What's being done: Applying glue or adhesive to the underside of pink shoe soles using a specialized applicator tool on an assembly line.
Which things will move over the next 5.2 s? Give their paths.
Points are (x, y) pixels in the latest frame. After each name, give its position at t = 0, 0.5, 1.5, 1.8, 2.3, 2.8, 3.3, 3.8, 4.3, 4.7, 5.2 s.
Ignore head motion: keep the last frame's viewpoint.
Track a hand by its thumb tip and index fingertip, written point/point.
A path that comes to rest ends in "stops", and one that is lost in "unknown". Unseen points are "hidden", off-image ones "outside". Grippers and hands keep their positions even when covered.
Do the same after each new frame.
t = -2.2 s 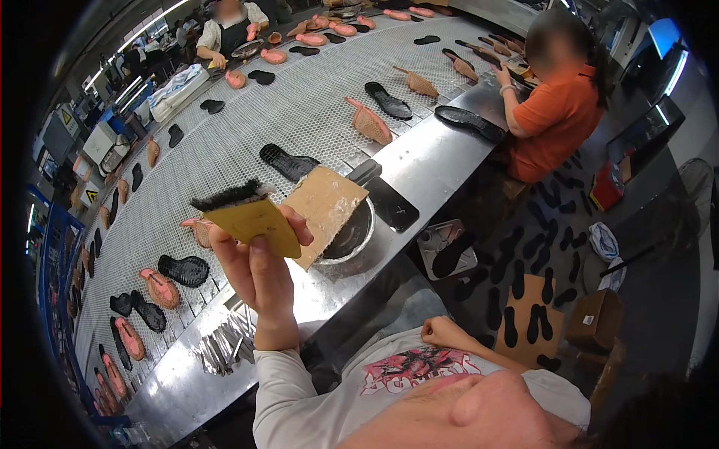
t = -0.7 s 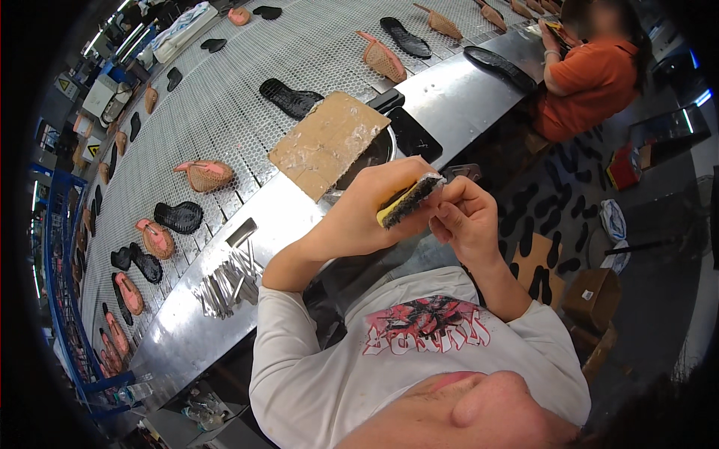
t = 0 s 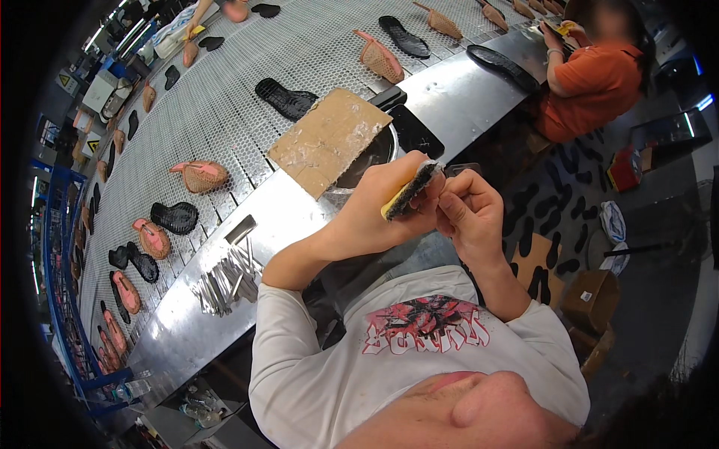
yellow glue brush: (409, 191) (410, 188) (434, 157) (438, 154) (433, 147) (439, 149) (447, 139) (441, 112) (480, 102) (470, 84) (485, 79)
woven shoe with pink sole: (380, 58) (380, 58) (380, 58) (380, 58) (380, 58) (380, 58) (380, 58) (380, 58) (380, 58) (380, 58) outside
left hand: (428, 207)/(430, 194) (441, 202)/(436, 185) (451, 181)/(452, 162) (463, 177)/(458, 157) (462, 172)/(457, 153) (469, 167)/(467, 153) (474, 160)/(470, 140) (460, 107)/(471, 114) (474, 90)/(483, 111) (341, 56)/(335, 57) (297, 12)/(301, 18)
right hand: (447, 194)/(447, 199) (475, 161)/(471, 176) (469, 169)/(471, 176) (468, 165)/(469, 171) (473, 154)/(470, 163) (487, 137)/(483, 153) (485, 146)/(486, 155) (488, 146)/(492, 144) (478, 110)/(489, 102) (475, 81)/(465, 83) (492, 79)/(476, 80)

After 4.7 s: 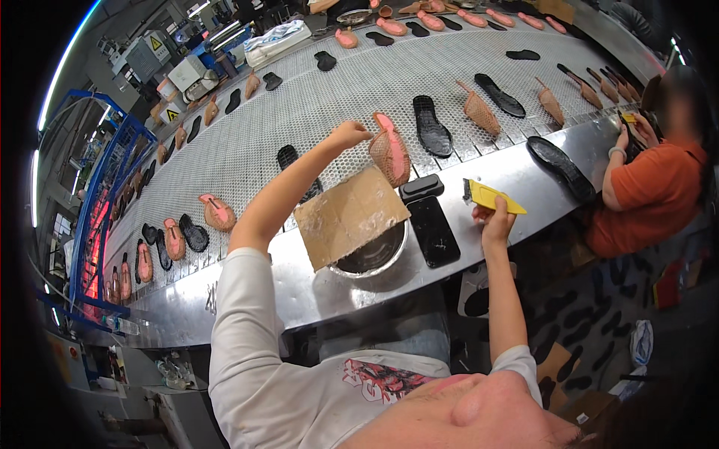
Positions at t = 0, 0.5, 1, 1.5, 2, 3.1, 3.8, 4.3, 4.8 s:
yellow glue brush: (491, 196) (510, 192) (376, 227) (427, 205) (408, 234) (356, 281) (361, 375) (369, 309) (367, 363)
woven shoe with pink sole: (390, 150) (320, 97) (380, 351) (325, 320) (314, 307) (326, 314) (318, 306) (317, 315) (322, 324)
left hand: (368, 135)/(365, 134) (311, 91)/(318, 97) (367, 344)/(398, 334) (287, 305)/(334, 289) (279, 288)/(313, 278) (302, 276)/(338, 279) (298, 264)/(330, 268) (293, 270)/(329, 270) (306, 290)/(342, 291)
right hand: (497, 194)/(486, 193) (518, 194)/(500, 192) (395, 228)/(363, 229) (421, 207)/(420, 199) (404, 246)/(404, 232) (350, 289)/(351, 284) (361, 367)/(338, 360) (361, 318)/(355, 315) (361, 355)/(350, 349)

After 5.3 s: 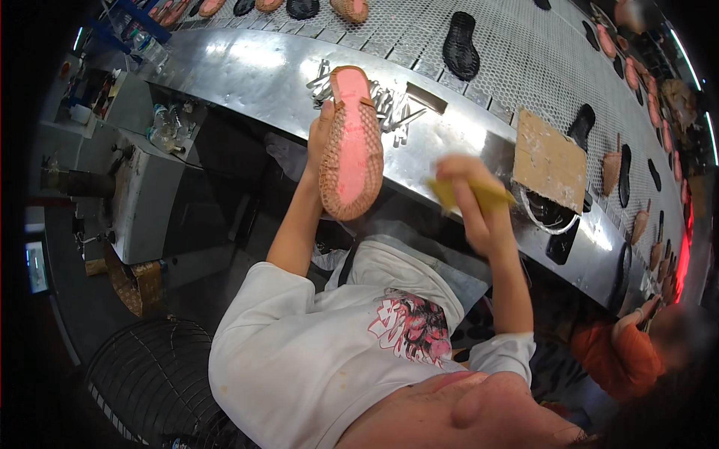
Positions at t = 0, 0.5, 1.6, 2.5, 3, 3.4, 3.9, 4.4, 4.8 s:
yellow glue brush: (470, 194) (412, 117) (510, 268) (544, 302) (547, 311) (601, 261) (602, 265) (604, 265) (612, 267)
woven shoe with pink sole: (352, 144) (355, 139) (450, 96) (479, 58) stops
woven shoe with pink sole: (611, 169) (611, 169) (611, 169) (611, 169) (611, 169) (611, 169) (611, 169) (615, 188) (671, 237)
thin metal shank strip: hidden hidden (463, 75) (483, 47) stops
left hand: (325, 98)/(363, 110) (328, 100)/(359, 111) (451, 44)/(458, 63) (517, 102)/(507, 108) (508, 199)/(511, 201) (629, 182)/(604, 173) (598, 141)/(590, 134) (609, 170)/(595, 158) (647, 185)/(643, 187)
right hand: (453, 185)/(444, 175) (426, 116)/(425, 113) (550, 245)/(512, 232) (556, 309)/(555, 293) (554, 319)/(557, 303) (604, 263)/(599, 256) (605, 266)/(603, 260) (606, 266)/(603, 261) (613, 270)/(610, 259)

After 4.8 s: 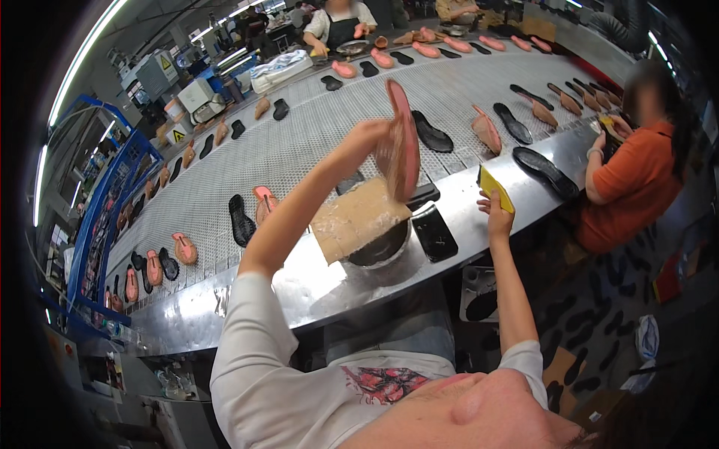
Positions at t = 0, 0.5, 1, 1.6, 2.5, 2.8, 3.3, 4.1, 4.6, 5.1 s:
yellow glue brush: (494, 189) (390, 210) (378, 204) (412, 235) (395, 237) (396, 232) (388, 241) (343, 322) (355, 342) (362, 298)
woven shoe with pink sole: (399, 140) (383, 327) (379, 334) (309, 302) (310, 305) (310, 305) (312, 307) (315, 313) (306, 309) (319, 315)
left hand: (391, 133)/(397, 136) (372, 328)/(401, 314) (370, 292)/(408, 292) (288, 281)/(312, 278) unknown
right hand: (495, 190)/(487, 187) (412, 213)/(381, 217) (399, 209)/(370, 212) (409, 238)/(410, 236) (392, 240)/(390, 227) (390, 238)/(392, 229) (380, 235)/(380, 234) (348, 332)/(327, 319) (355, 350)/(346, 343) (360, 304)/(359, 302)

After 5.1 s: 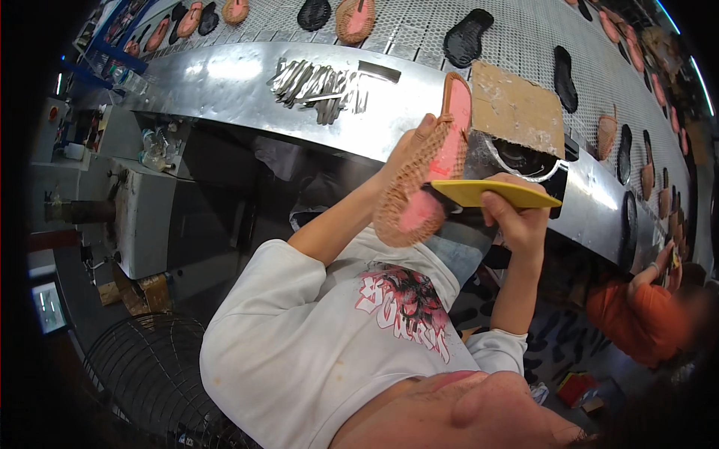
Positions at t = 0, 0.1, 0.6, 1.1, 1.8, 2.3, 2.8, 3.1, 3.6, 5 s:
yellow glue brush: (489, 193) (489, 197) (514, 155) (398, 230) (378, 128) (404, 124) (422, 119) (428, 132) (415, 145) (594, 199)
woven shoe with pink sole: (425, 168) (422, 165) (412, 182) (350, 148) (291, 123) (294, 123) (296, 123) (294, 125) (324, 133) (486, 34)
thin metal shank strip: hidden hidden hidden hidden (370, 110) (395, 117) (405, 114) (391, 118) (378, 101) (473, 31)
left hand: (425, 109)/(456, 134) (424, 106)/(456, 132) (421, 128)/(452, 151) (349, 106)/(379, 113) (289, 104)/(325, 107) (289, 103)/(325, 108) (285, 101)/(322, 101) (290, 100)/(323, 99) (326, 103)/(375, 119) (465, 14)/(467, 24)
right hand: (482, 196)/(480, 193) (480, 200)/(479, 196) (499, 166)/(499, 157) (402, 217)/(392, 198) (377, 132)/(377, 118) (410, 133)/(415, 126) (426, 126)/(433, 122) (412, 130)/(417, 124) (393, 123)/(392, 108) (601, 203)/(597, 196)

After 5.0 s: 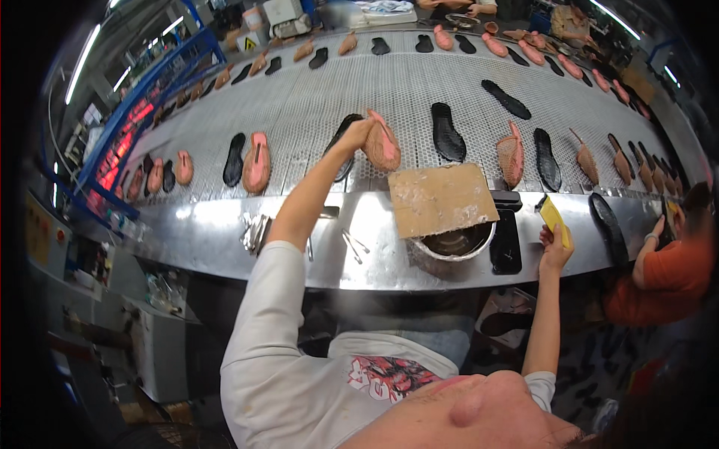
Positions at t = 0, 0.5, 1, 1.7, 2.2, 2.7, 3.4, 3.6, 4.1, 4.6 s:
yellow glue brush: (554, 221) (548, 220) (548, 211) (478, 201) (514, 201) (481, 233) (457, 244) (425, 279) (424, 308) (409, 364)
woven shoe with pink sole: (381, 141) (336, 167) stops
woven shoe with pink sole: (511, 157) (511, 157) (509, 128) (469, 337) (379, 292) (349, 274) (367, 284) (370, 293) (374, 301) (367, 287)
left hand: (372, 121)/(378, 128) (439, 112)/(435, 116) (499, 118)/(492, 120) (468, 324)/(483, 314) (350, 265)/(386, 261) (319, 244)/(354, 253) (339, 242)/(379, 245) (346, 241)/(392, 252) (360, 248)/(401, 263) (357, 237)/(393, 254)
right hand: (562, 220)/(555, 217) (555, 222)/(547, 220) (552, 216)/(544, 209) (505, 217)/(475, 201) (518, 209)/(512, 195) (477, 238)/(479, 231) (457, 242)/(452, 226) (421, 285)/(414, 272) (418, 300)/(416, 295) (409, 344)/(402, 336)

